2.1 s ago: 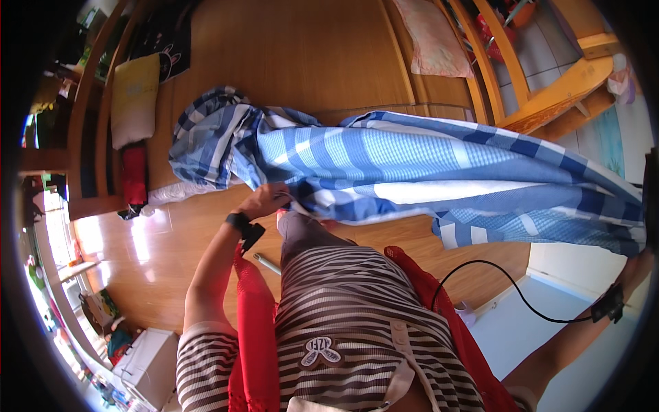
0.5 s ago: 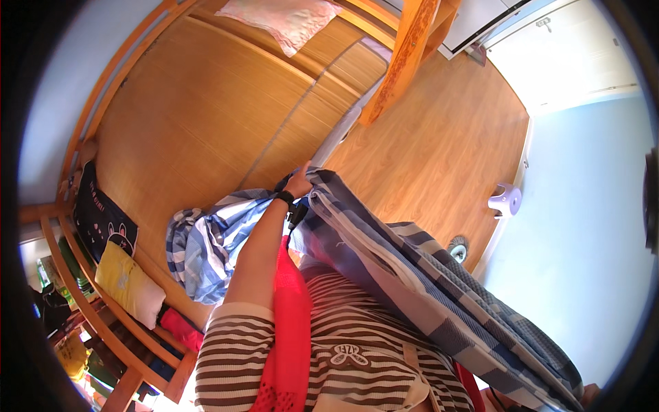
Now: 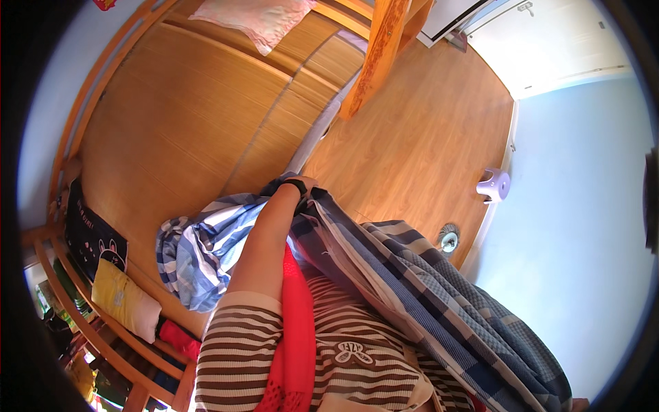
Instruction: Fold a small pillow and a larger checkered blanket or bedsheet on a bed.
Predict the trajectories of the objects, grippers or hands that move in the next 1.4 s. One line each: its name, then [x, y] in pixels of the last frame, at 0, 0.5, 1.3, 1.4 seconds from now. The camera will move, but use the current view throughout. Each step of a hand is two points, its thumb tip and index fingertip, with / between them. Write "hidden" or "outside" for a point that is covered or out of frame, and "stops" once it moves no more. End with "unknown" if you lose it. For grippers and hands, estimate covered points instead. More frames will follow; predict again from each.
blue and white checkered bedsheet: [360, 257] [341, 248] [205, 228] [209, 186]
left hand: [304, 198]/[317, 182] [242, 198]/[241, 194] [103, 348]/[95, 335] [127, 328]/[121, 320]

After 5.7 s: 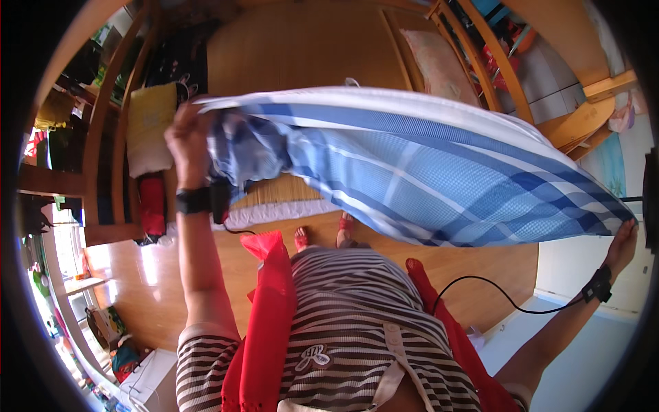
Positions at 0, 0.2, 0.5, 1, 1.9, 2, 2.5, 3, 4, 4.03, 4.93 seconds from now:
blue and white checkered bedsheet: [386, 165] [381, 164] [378, 162] [364, 171] [386, 168] [372, 172] [286, 154] [277, 164] [336, 189] [336, 189] [354, 185]
left hand: [208, 118]/[210, 110] [206, 115]/[209, 107] [172, 107]/[172, 100] [195, 118]/[196, 111] [371, 124]/[384, 116] [381, 136]/[392, 129] [382, 170]/[385, 154] [350, 179]/[360, 171] [287, 234]/[291, 226] [287, 236]/[291, 227] [331, 178]/[336, 177]
right hand: [632, 227]/[631, 222] [597, 226]/[597, 219] [571, 207]/[570, 204] [536, 203]/[534, 202] [495, 118]/[484, 114] [413, 148]/[418, 121] [379, 170]/[383, 155] [397, 195]/[402, 191] [522, 174]/[516, 168] [523, 177]/[518, 169] [526, 222]/[536, 227]

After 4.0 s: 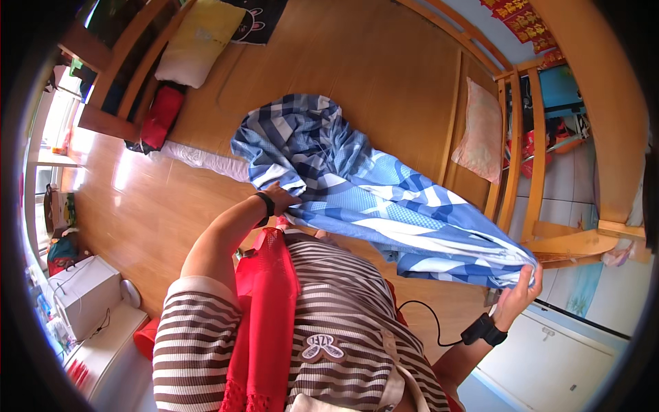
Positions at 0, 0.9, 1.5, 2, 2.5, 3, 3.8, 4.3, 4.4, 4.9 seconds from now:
blue and white checkered bedsheet: [366, 196] [386, 201] [389, 196] [407, 167] [379, 213] [394, 208] [374, 186] [372, 172] stops
left hand: [285, 212]/[292, 205] [355, 179]/[358, 181] [360, 105]/[365, 96] outside [303, 151]/[298, 149] [326, 71]/[324, 69] [282, 194]/[284, 192] [362, 211]/[367, 201] [353, 210]/[360, 200] [321, 188]/[321, 185]
right hand: [528, 264]/[527, 256] [524, 300]/[525, 306] [529, 318]/[535, 306] [533, 318]/[541, 308] [521, 301]/[529, 283] [537, 309]/[543, 298] [543, 228]/[537, 219] [551, 189]/[542, 178] stops

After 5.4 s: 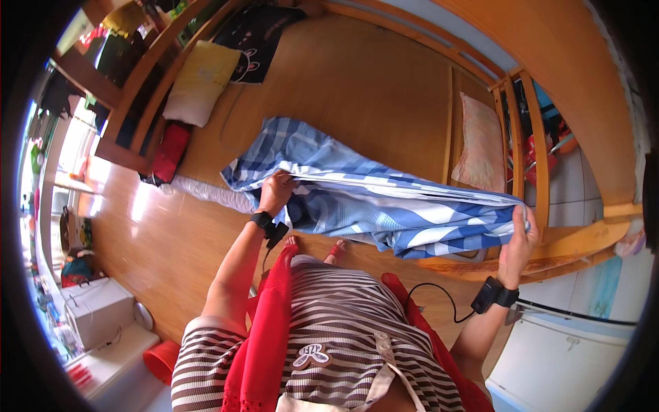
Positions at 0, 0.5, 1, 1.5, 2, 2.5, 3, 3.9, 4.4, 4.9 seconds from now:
blue and white checkered bedsheet: [360, 196] [390, 153] [372, 186] [385, 202] [330, 218] [321, 209] [332, 194] [339, 204] [343, 203] [344, 198]
left hand: [296, 183]/[292, 180] [223, 64]/[213, 39] [292, 123]/[287, 119] [351, 156]/[352, 146] [352, 199]/[359, 193] [308, 194]/[317, 184] [248, 162]/[247, 162] [312, 219]/[318, 208] [308, 212]/[301, 202] [307, 203]/[302, 201]
right hand: [521, 207]/[515, 203] [565, 211]/[564, 207] [481, 206]/[479, 209] [484, 201]/[479, 202] [356, 209]/[361, 191] [359, 202]/[364, 208] [446, 200]/[440, 203] [418, 231]/[418, 227] [407, 212]/[405, 212] [414, 184]/[409, 188]

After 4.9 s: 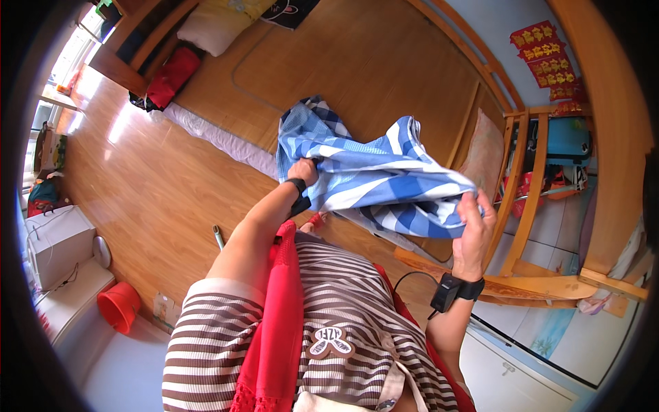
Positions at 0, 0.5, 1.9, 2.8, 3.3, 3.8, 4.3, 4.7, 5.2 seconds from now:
blue and white checkered bedsheet: [371, 177] [368, 140] [376, 153] [370, 154] [370, 151] [368, 153] [347, 148] [312, 125] [332, 139]
left hand: [315, 168]/[309, 165] [201, 54]/[207, 45] [320, 170]/[304, 153] [305, 183]/[309, 186] [308, 180]/[314, 180] [284, 179]/[293, 180] [208, 78]/[208, 84] [148, 53]/[160, 48] [150, 29]/[158, 29]
right hand: [468, 192]/[461, 194] [492, 141]/[489, 150] [481, 135]/[478, 145] [481, 134]/[477, 142] [480, 140]/[479, 147] [480, 143]/[477, 151] [455, 162]/[453, 162] [419, 188]/[419, 185] [525, 252]/[521, 246]

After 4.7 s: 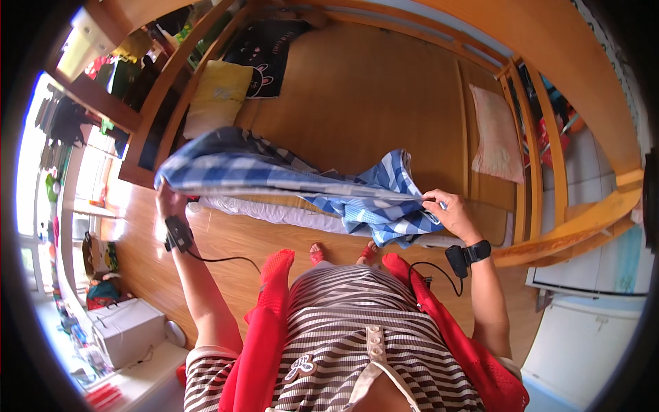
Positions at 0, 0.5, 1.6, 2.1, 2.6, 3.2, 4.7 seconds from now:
blue and white checkered bedsheet: [324, 188] [343, 197] [373, 207] [369, 207] [369, 209] [367, 210] [389, 187]
left hand: [165, 174]/[172, 165] [155, 150]/[161, 147] [283, 81]/[286, 76] [277, 102]/[286, 94] [261, 111]/[277, 99] [168, 66]/[169, 66] [364, 191]/[366, 188]
right hand: [431, 202]/[432, 199] [556, 209]/[551, 204] [484, 169]/[487, 158] [480, 182]/[481, 179] [467, 188]/[469, 187] [529, 189]/[524, 186] [373, 203]/[379, 194]

